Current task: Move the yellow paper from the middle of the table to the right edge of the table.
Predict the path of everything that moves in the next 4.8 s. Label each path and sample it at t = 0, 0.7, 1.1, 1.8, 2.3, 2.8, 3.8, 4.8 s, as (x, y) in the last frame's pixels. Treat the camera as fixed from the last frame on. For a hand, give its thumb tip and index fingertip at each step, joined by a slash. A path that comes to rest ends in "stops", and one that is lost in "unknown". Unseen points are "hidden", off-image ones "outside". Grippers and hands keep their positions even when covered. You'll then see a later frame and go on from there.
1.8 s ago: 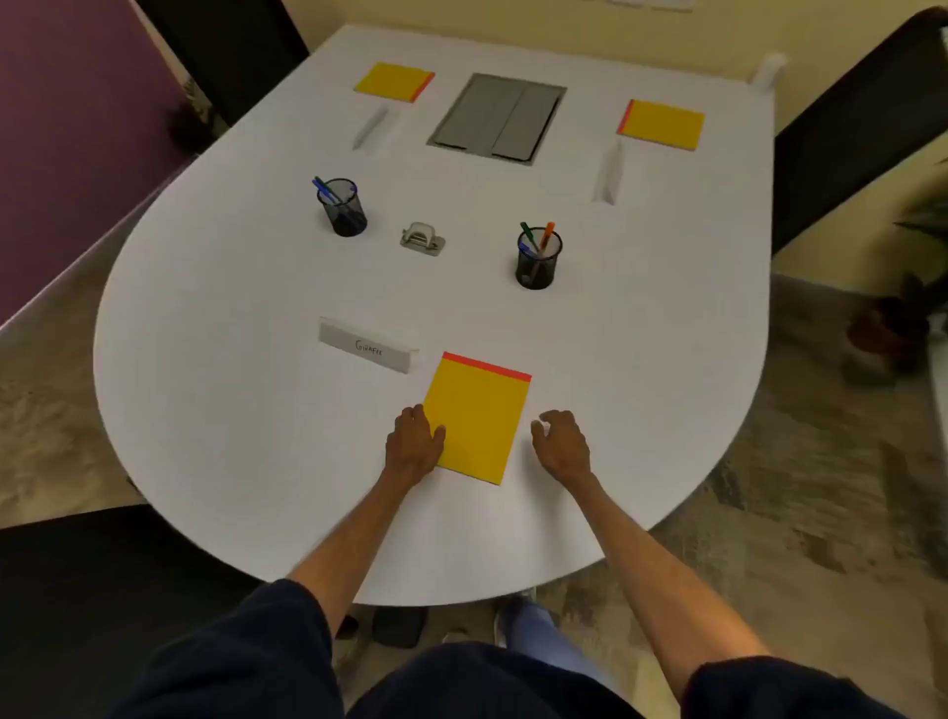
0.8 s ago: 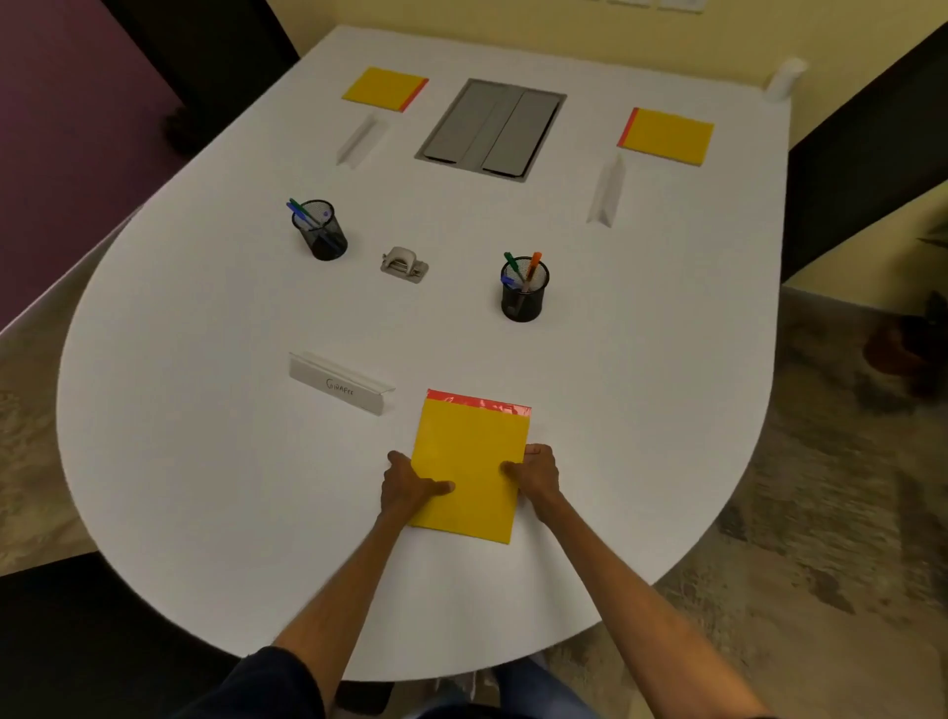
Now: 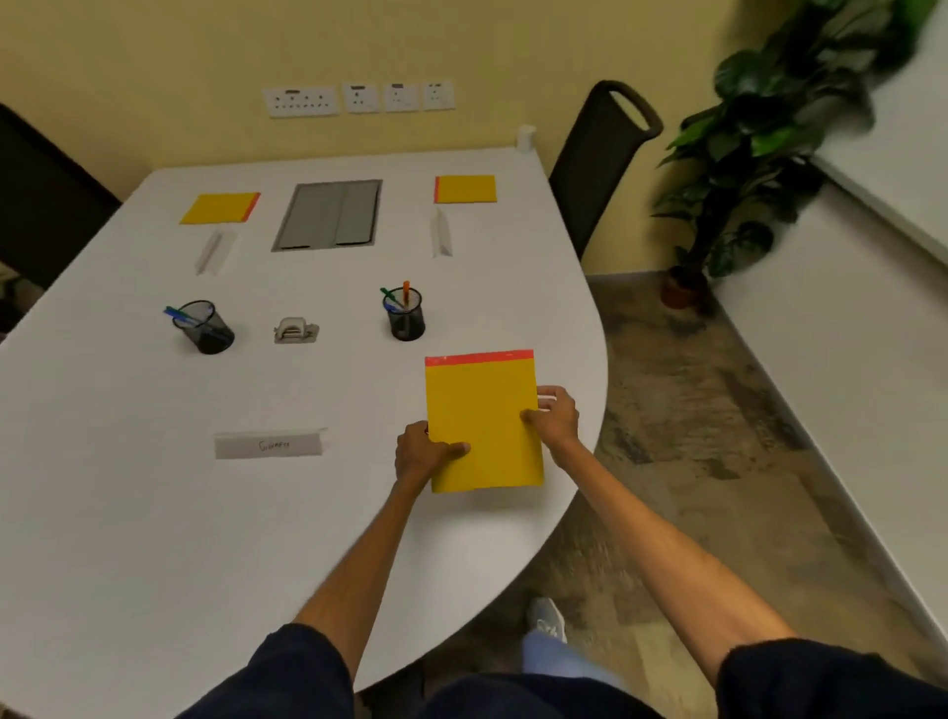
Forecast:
yellow notepad with red binding: (483, 420) (618, 385) (711, 344) (755, 243) (737, 160) (705, 82) (524, 70) (452, 134)
left hand: (471, 445)/(442, 444) (602, 404)/(565, 389) (696, 359)/(657, 341) (745, 254)/(709, 237) (730, 170)/(698, 157) (702, 90)/(673, 82) (529, 80)/(504, 81) (465, 147)/(440, 152)
right hand: (524, 411)/(537, 394) (659, 387)/(671, 358) (750, 348)/(769, 332) (789, 241)/(801, 231) (764, 157)/(774, 143) (727, 77)/(732, 64) (529, 60)/(522, 48) (454, 145)/(437, 139)

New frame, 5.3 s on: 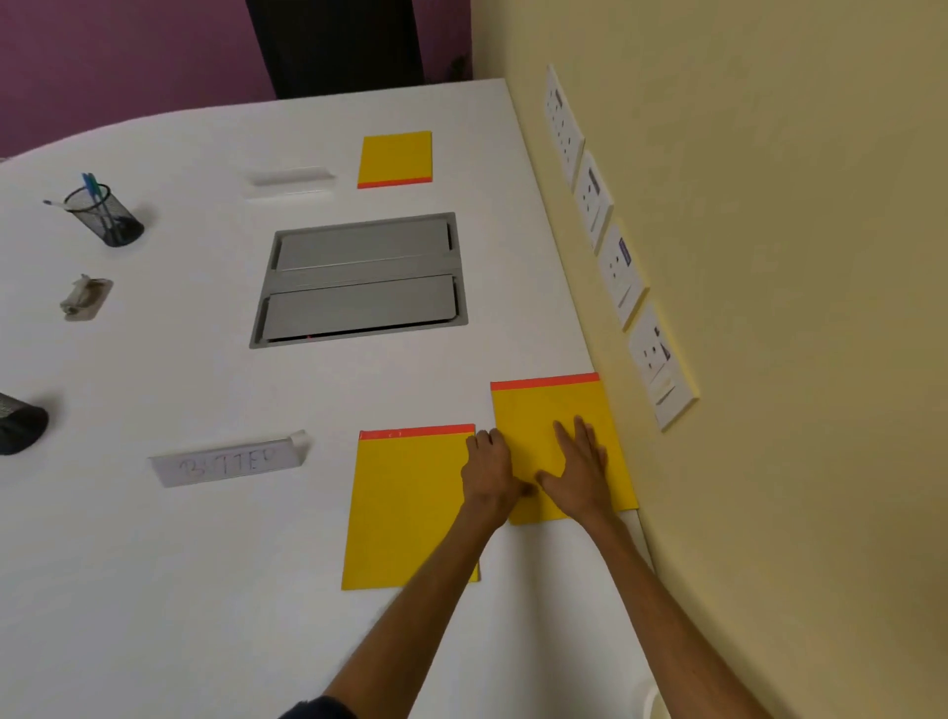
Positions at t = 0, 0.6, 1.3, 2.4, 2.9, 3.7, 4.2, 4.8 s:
yellow notepad with red binding: (412, 504) (412, 504) (412, 504) (404, 502) (486, 437) (559, 440) (555, 437) (566, 410)
left hand: (538, 487)/(494, 435) (529, 486)/(502, 435) (397, 511)/(409, 473) (362, 578)/(333, 567) (426, 495)/(412, 478) (512, 495)/(506, 483) (512, 501)/(500, 459) (297, 478)/(273, 435)
right hand: (537, 471)/(561, 421) (536, 471)/(562, 422) (481, 508)/(476, 490) (430, 553)/(460, 517) (512, 479)/(546, 443) (573, 490)/(588, 457) (569, 484)/(585, 459) (374, 410)/(389, 397)

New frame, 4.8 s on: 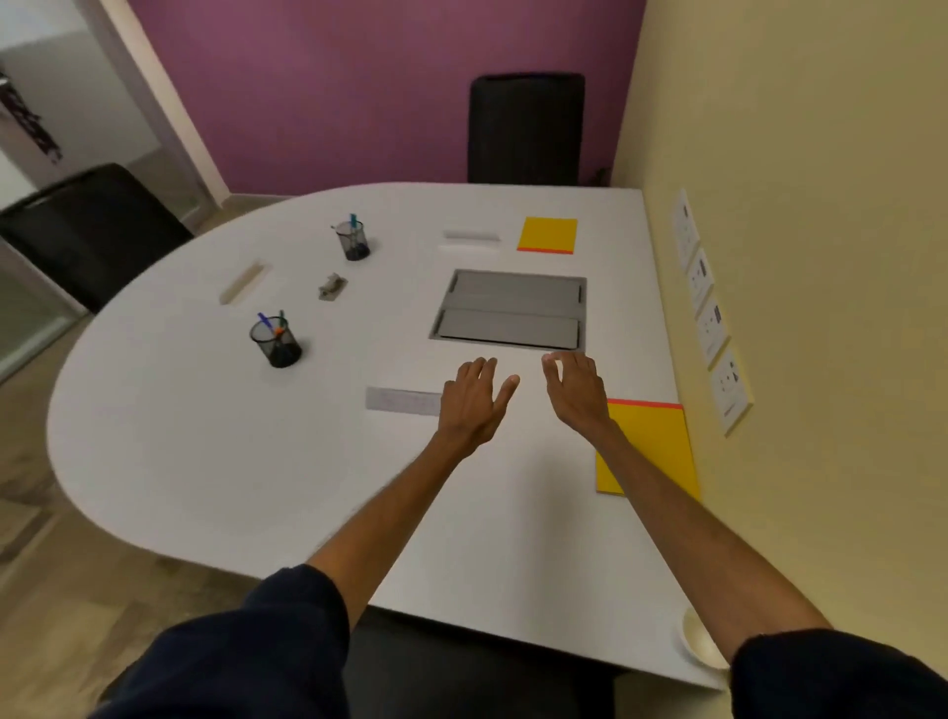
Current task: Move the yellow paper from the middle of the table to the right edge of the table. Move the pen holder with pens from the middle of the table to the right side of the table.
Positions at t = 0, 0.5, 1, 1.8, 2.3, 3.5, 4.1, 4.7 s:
black mesh pen holder with blue, green and orange pens: (277, 342) (277, 342) (277, 342) (277, 342) (277, 342) (270, 338) (280, 335) (257, 390)
left hand: (511, 376)/(491, 360) (254, 407)/(246, 380) outside (115, 366)/(109, 347) (200, 326)/(205, 301) (256, 343)/(273, 327) (256, 346)/(285, 319) (230, 395)/(260, 357)
right hand: (549, 359)/(552, 361) (345, 357)/(356, 358) (118, 376)/(135, 373) (189, 338)/(213, 319) (245, 329)/(285, 308) (249, 348)/(279, 326) (251, 347)/(291, 320) (214, 399)/(276, 374)

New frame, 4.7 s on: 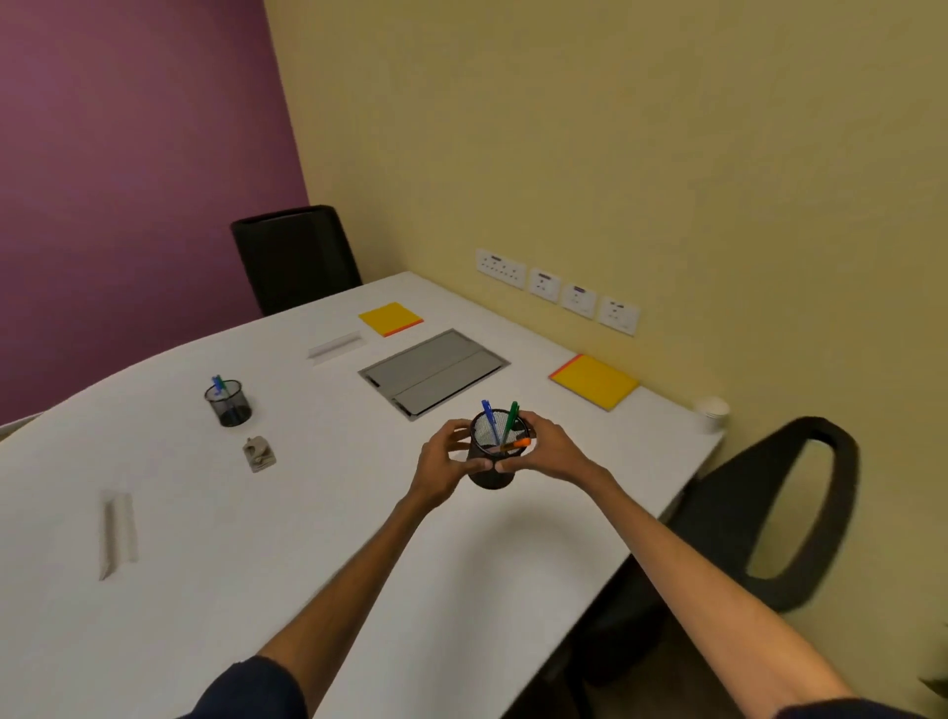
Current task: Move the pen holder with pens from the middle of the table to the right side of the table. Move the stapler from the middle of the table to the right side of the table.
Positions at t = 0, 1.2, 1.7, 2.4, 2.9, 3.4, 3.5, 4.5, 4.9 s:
black mesh pen holder with blue, green and orange pens: (498, 449) (741, 370) (661, 345) (558, 349) (525, 348) (519, 353) (519, 354) (511, 353) (511, 353)
left hand: (492, 463)/(474, 428) (768, 360)/(740, 340) (689, 326)/(666, 313) (578, 340)/(552, 335) (544, 375)/(521, 369) (538, 374)/(513, 373) (538, 375)/(512, 374) (546, 369)/(521, 368) (543, 378)/(517, 378)
right hand: (496, 468)/(510, 420) (763, 362)/(772, 344) (691, 324)/(685, 317) (582, 324)/(582, 312) (539, 331)/(546, 317) (531, 337)/(538, 323) (531, 338)/(538, 323) (553, 350)/(550, 348) (546, 367)/(536, 366)

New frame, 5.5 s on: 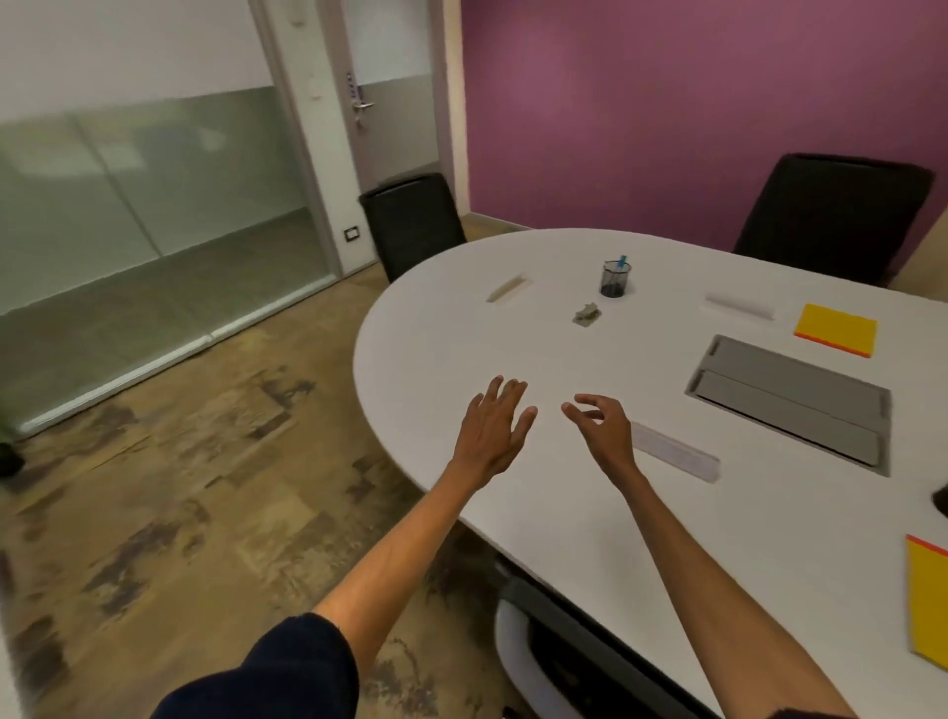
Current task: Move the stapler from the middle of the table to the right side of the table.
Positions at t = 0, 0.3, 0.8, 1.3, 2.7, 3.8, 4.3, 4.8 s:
small grey metal stapler: (587, 314) (587, 314) (587, 314) (587, 314) (587, 314) (586, 314) (562, 321) (559, 323)
left hand: (531, 407)/(521, 382) (454, 404)/(443, 382) (408, 336)/(402, 318) (428, 296)/(429, 286) (546, 311)/(551, 311) (585, 308)/(586, 310) (558, 317)/(564, 319) (551, 323)/(563, 319)
right hand: (567, 405)/(575, 400) (496, 393)/(503, 388) (464, 324)/(471, 324) (477, 297)/(485, 298) (576, 307)/(588, 316) (573, 324)/(594, 326) (548, 332)/(570, 326) (548, 322)/(568, 329)

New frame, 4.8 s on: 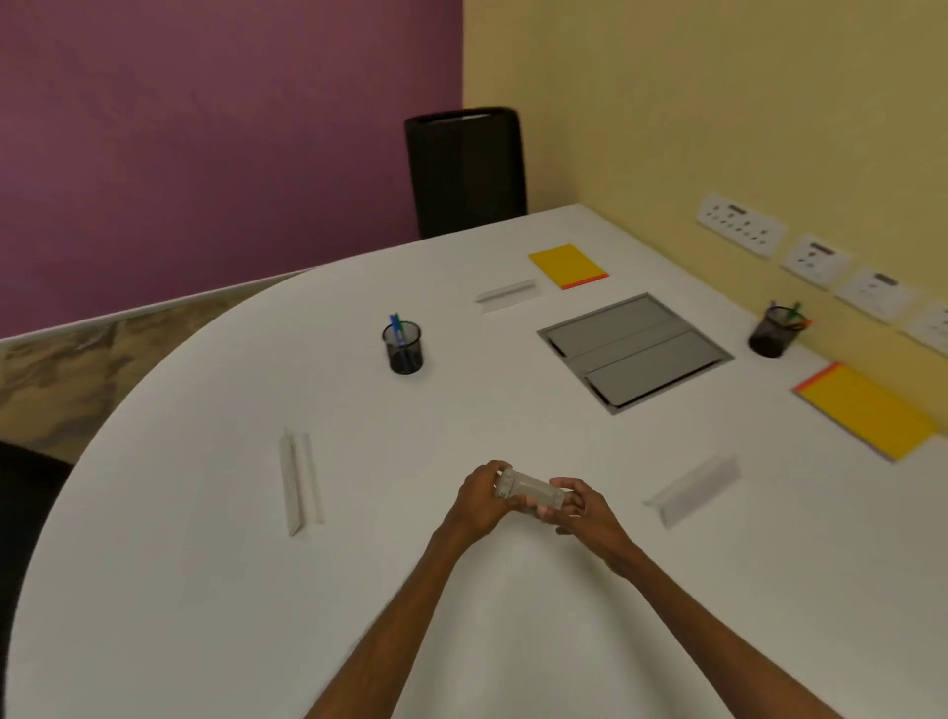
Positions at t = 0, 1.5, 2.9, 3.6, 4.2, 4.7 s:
small grey metal stapler: (535, 492) outside outside outside (814, 358) (792, 366)
left hand: (531, 504)/(511, 476) outside outside outside (831, 396)/(774, 388) (821, 406)/(762, 395)
right hand: (538, 510)/(549, 487) outside outside outside (824, 359)/(811, 352) (794, 362)/(775, 360)

